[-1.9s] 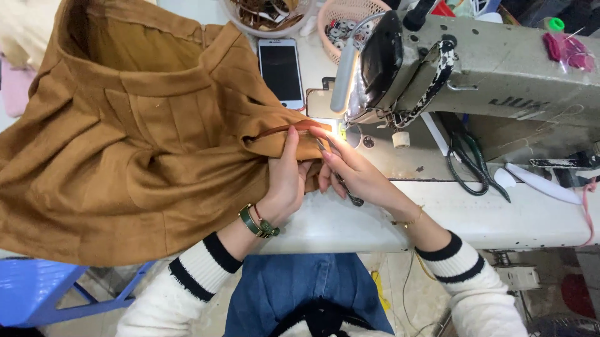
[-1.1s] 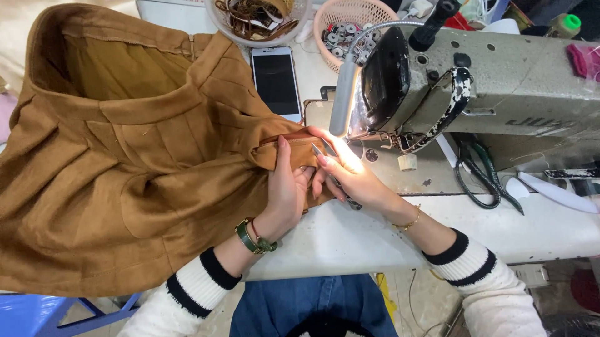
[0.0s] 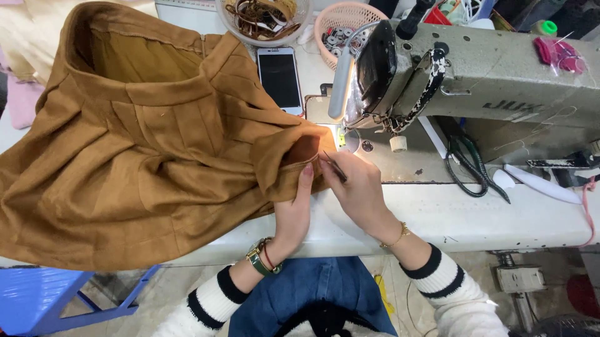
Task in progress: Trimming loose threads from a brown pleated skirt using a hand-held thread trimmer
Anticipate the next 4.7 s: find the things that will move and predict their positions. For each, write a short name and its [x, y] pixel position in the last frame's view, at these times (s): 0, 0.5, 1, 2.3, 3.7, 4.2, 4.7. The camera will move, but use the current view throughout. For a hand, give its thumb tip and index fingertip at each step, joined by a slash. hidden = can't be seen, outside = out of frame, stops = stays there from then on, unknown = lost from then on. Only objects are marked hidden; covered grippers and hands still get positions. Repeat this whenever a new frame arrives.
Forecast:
brown pleated skirt: [155, 145] [152, 148] [152, 148] [144, 148] [137, 149] [140, 150] [143, 151]
metal thread trimmer: [338, 170] [351, 183] [335, 187] [311, 185] [310, 222] [371, 208] [385, 188]
left hand: [309, 169]/[304, 149] [284, 170]/[294, 160] [292, 179]/[294, 164] [274, 157]/[274, 156] [307, 225]/[302, 222] [306, 198]/[320, 196] [269, 194]/[269, 183]
right hand: [321, 162]/[322, 163] [322, 180]/[324, 167] [314, 178]/[314, 179] [300, 193]/[308, 174] [295, 244]/[286, 203] [337, 206]/[348, 206] [359, 178]/[364, 189]

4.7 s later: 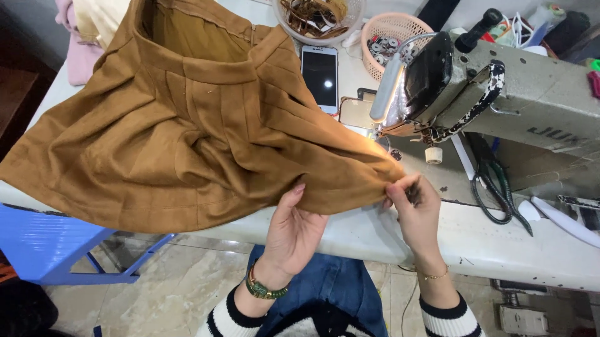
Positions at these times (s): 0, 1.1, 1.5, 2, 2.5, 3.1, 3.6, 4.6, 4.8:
brown pleated skirt: [192, 120] [211, 120] [213, 121] [211, 121] [210, 120] [209, 120] [209, 119] [200, 123] [201, 122]
metal thread trimmer: [412, 195] [374, 201] [389, 207] [369, 226] [368, 224] [381, 198] [387, 204] [372, 221] [368, 205]
left hand: [302, 180]/[304, 170] [339, 183]/[338, 168] [335, 177]/[333, 165] [332, 179]/[329, 166] [333, 182]/[330, 168] [354, 200]/[345, 182] [350, 198]/[345, 186] [323, 189]/[319, 174] [320, 176]/[311, 162]
right hand: [388, 182]/[391, 193] [356, 189]/[359, 188] [387, 204]/[378, 185] [365, 205]/[356, 182] [366, 203]/[357, 183] [367, 191]/[366, 194] [373, 191]/[368, 199] [363, 203]/[354, 213] [360, 199]/[350, 193]

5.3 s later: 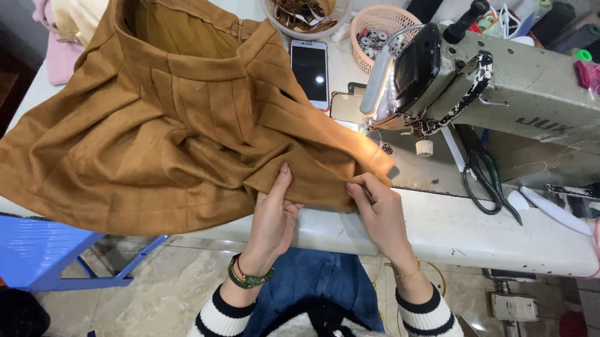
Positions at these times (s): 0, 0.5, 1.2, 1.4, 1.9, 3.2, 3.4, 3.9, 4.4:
metal thread trimmer: [368, 196] [374, 189] [352, 201] [351, 202] [351, 202] [364, 207] [364, 192] [351, 218] [360, 227]
left hand: [289, 164]/[292, 156] [326, 201]/[338, 201] [316, 171]/[312, 198] [315, 169]/[309, 198] [317, 168]/[304, 198] [328, 170]/[321, 189] [325, 164]/[321, 182] [328, 171]/[327, 192] [333, 173]/[315, 195]
right hand: [352, 184]/[348, 192] [357, 179]/[356, 193] [351, 204]/[345, 215] [349, 206]/[347, 221] [348, 206]/[348, 222] [345, 190]/[343, 193] [347, 180]/[343, 186] [340, 191]/[341, 202] [345, 205]/[348, 212]

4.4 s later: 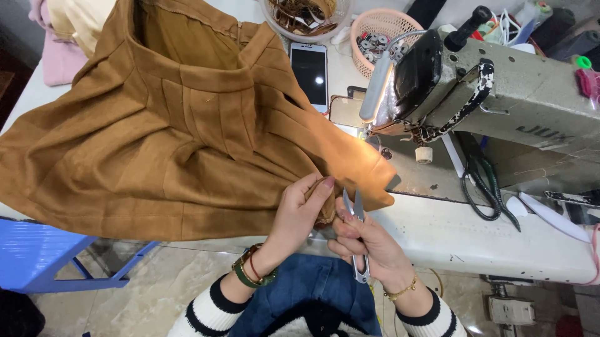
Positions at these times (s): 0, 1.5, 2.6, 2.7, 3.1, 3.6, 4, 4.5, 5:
brown pleated skirt: [189, 124] [192, 128] [190, 136] [188, 136] [190, 136] [192, 129] [195, 126] [194, 127] [192, 131]
metal thread trimmer: [358, 234] [342, 211] [381, 228] [381, 225] [382, 228] [365, 214] [353, 209] [377, 217] [356, 230]
left hand: [332, 180]/[313, 201] [333, 189]/[330, 196] [219, 196]/[232, 197] [252, 253]/[253, 203] [339, 247]/[353, 249] [308, 202]/[308, 187] [324, 211]/[326, 201] [326, 212]/[327, 204] [330, 217]/[326, 210]
right hand: [343, 212]/[346, 218] [336, 213]/[342, 217] [374, 205]/[364, 201] [381, 202]/[365, 201] [384, 217]/[369, 213] [354, 215]/[354, 191] [346, 216]/[345, 187] [356, 213]/[371, 183] [348, 209]/[344, 210]

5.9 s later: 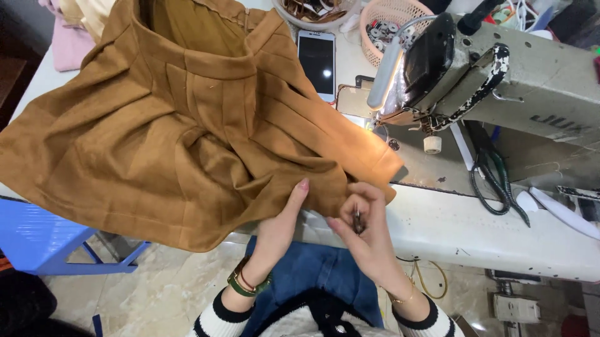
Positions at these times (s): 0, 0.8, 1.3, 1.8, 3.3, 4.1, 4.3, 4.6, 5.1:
metal thread trimmer: [358, 221] [374, 209] [360, 180] [342, 193] [364, 221] [345, 206] [337, 215] [338, 202] [336, 230]
left hand: [304, 184]/[306, 175] [340, 229]/[329, 207] [301, 194]/[315, 201] [305, 183]/[309, 192] [308, 178]/[292, 200] [304, 175]/[318, 184] [309, 174]/[321, 186] [305, 167]/[318, 178] [308, 168]/[315, 182]
right hand: [332, 219]/[349, 189] [359, 203]/[346, 192] [343, 197]/[347, 149] [336, 200]/[337, 181] [344, 212]/[343, 222] [326, 190]/[330, 190] [332, 191]/[332, 195] [329, 187]/[327, 193] [312, 220]/[322, 222]

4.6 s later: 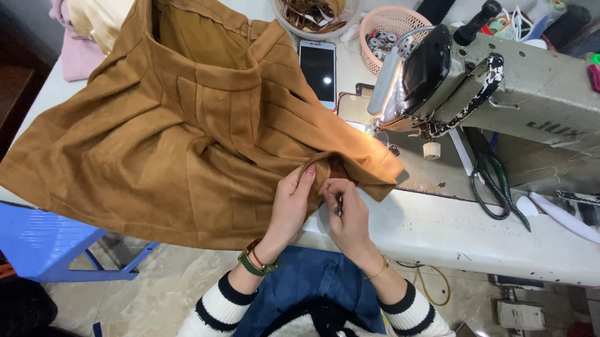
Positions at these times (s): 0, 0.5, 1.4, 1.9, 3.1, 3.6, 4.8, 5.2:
brown pleated skirt: [199, 126] [198, 126] [201, 131] [198, 139] [201, 134] [201, 133] [214, 141] [210, 139]
metal thread trimmer: [339, 205] [338, 232] [370, 209] [397, 211] [332, 203] [354, 204] [325, 262] [343, 229]
left hand: [307, 171]/[320, 182] [310, 171]/[317, 185] [318, 238]/[316, 221] [217, 254]/[228, 228] [302, 207]/[295, 191] [304, 208]/[296, 190] [293, 233]/[291, 209] [319, 228]/[312, 208]
right hand: [331, 191]/[328, 196] [315, 222]/[324, 225] [382, 211]/[360, 194] [379, 196]/[384, 200] [329, 213]/[328, 189] [339, 205]/[355, 176] [310, 238]/[313, 247] [321, 224]/[322, 206]

